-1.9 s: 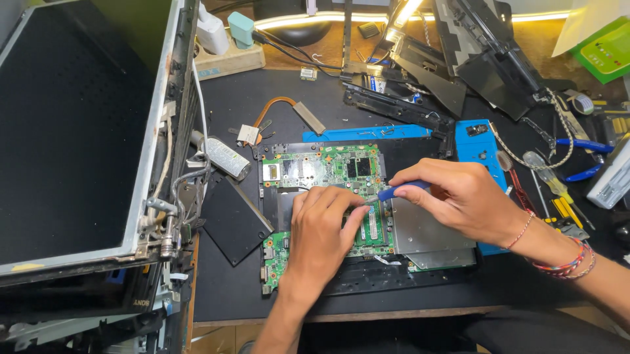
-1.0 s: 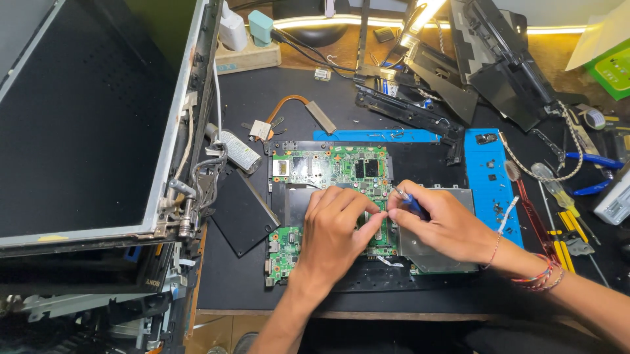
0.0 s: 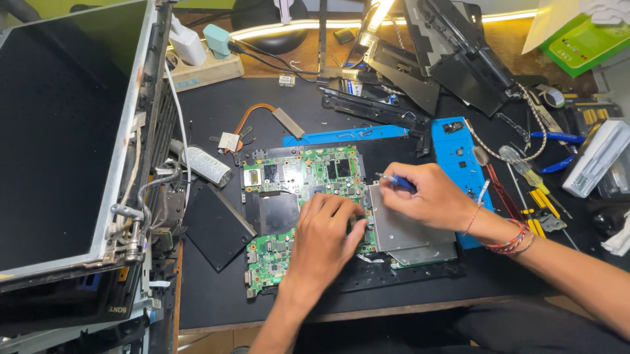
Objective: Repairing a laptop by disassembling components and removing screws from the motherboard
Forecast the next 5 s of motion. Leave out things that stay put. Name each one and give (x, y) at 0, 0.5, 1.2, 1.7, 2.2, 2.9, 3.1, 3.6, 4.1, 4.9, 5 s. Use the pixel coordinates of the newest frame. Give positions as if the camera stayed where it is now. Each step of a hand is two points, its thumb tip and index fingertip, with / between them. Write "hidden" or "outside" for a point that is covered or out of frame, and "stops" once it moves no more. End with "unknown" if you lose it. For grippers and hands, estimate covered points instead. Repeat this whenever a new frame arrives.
blue-handled screwdriver: (399, 183) (441, 162) (516, 183) (516, 179) (526, 171) (490, 220) (472, 212) stops
left hand: (361, 223)/(359, 216) (363, 227)/(361, 217) (413, 242)/(413, 223) (410, 236)/(410, 219) (409, 235)/(410, 221) (411, 235)/(412, 220) stops
right hand: (381, 193)/(391, 195) (428, 161)/(436, 174) (504, 181)/(503, 191) (503, 171)/(495, 181) (520, 164)/(517, 179) (475, 206)/(476, 176) (477, 205)/(477, 174) (514, 203)/(494, 197) (498, 196)/(501, 204) (538, 184)/(529, 187) (536, 189)/(526, 192)

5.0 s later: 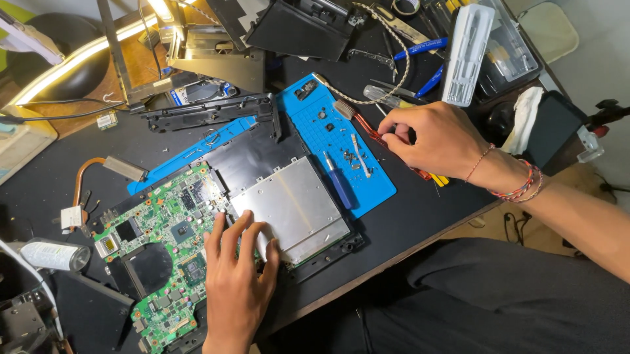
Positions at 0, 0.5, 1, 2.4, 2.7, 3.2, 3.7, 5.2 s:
crumpled white cloth: (524, 119) (524, 119) (524, 119) hidden (550, 145) hidden hidden (541, 125)
round black container: (500, 118) (500, 118) (500, 118) (500, 118) (500, 118) (512, 109) (518, 99) (504, 115)
left hand: (274, 244)/(263, 229) (280, 242)/(265, 226) (283, 234)/(265, 222) (285, 231)/(264, 223) (288, 230)/(263, 222) (289, 231)/(264, 222) (285, 232)/(260, 221) (279, 236)/(260, 218)
right hand: (391, 133)/(385, 139) (451, 114)/(445, 116) (451, 158)/(439, 140) (513, 99)/(487, 96) (559, 80)/(531, 74) (495, 122)/(510, 92) (499, 103)/(523, 83) (402, 138)/(402, 127)

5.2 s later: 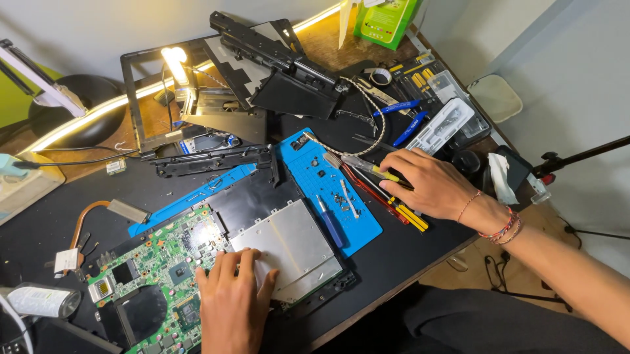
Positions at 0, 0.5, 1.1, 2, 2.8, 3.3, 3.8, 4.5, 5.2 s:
black laptop casing panel with silver lining: (276, 71) (276, 71) (261, 56) (270, 58) (262, 48) (259, 50) (254, 55) (254, 60) (254, 60)
braided cable: (383, 122) (383, 122) (383, 122) (383, 122) hidden hidden hidden (351, 108) (358, 100)
right hand: (384, 182)/(383, 173) (352, 169)/(351, 145) (321, 99)/(320, 67) (305, 132)/(293, 113) (296, 121)/(287, 91) (292, 123)/(288, 91) (298, 134)/(285, 111) (332, 152)/(338, 157) (362, 136)/(357, 132)

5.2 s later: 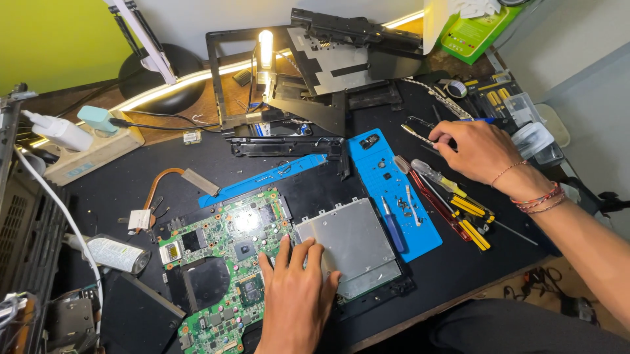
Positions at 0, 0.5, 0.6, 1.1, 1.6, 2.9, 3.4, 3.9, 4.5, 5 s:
braided cable: (455, 108) (462, 130) stops
right hand: (440, 145)/(434, 140) (417, 162)/(404, 156) (412, 174)/(397, 161) (409, 172)/(399, 163) (401, 181)/(404, 181) (390, 187)/(394, 191) (387, 187)/(395, 191) (391, 188)/(390, 190) (394, 185)/(393, 187) (349, 165)/(334, 138)

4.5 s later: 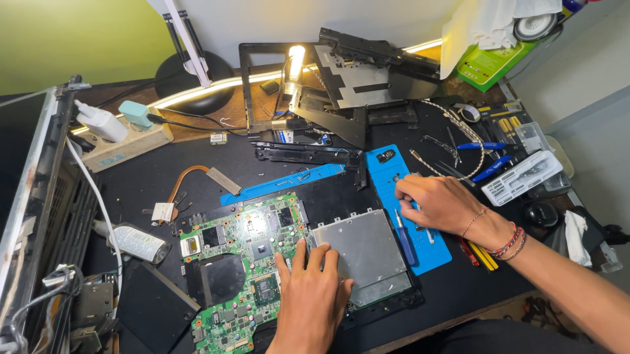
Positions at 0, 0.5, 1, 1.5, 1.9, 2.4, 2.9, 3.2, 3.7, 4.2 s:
left hand: (350, 282)/(334, 259) (348, 285)/(333, 260) (345, 286)/(333, 264) (345, 286)/(331, 263) (347, 287)/(331, 263) (341, 295)/(327, 265) (333, 311)/(321, 270) (325, 314)/(318, 264) (298, 300)/(317, 264) (295, 298)/(313, 270)
right hand: (409, 198)/(408, 200) (368, 175)/(355, 149) (376, 188)/(359, 157) (376, 185)/(370, 148) (368, 199)/(359, 171) (362, 207)/(355, 181) (361, 224)/(353, 200) (368, 288)/(337, 225) (377, 289)/(335, 225) (377, 290)/(333, 229)

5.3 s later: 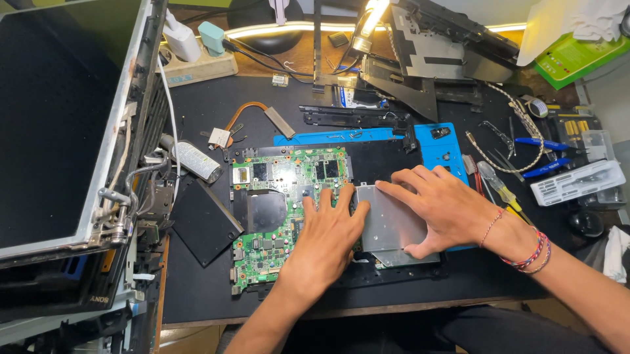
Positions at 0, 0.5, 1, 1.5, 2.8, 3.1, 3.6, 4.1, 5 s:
left hand: (338, 243)/(355, 214) (340, 256)/(353, 212) (337, 251)/(355, 213) (338, 246)/(357, 202) (338, 252)/(346, 197) (339, 249)/(347, 190) (340, 251)/(347, 191) (338, 251)/(349, 186) (339, 252)/(346, 197)

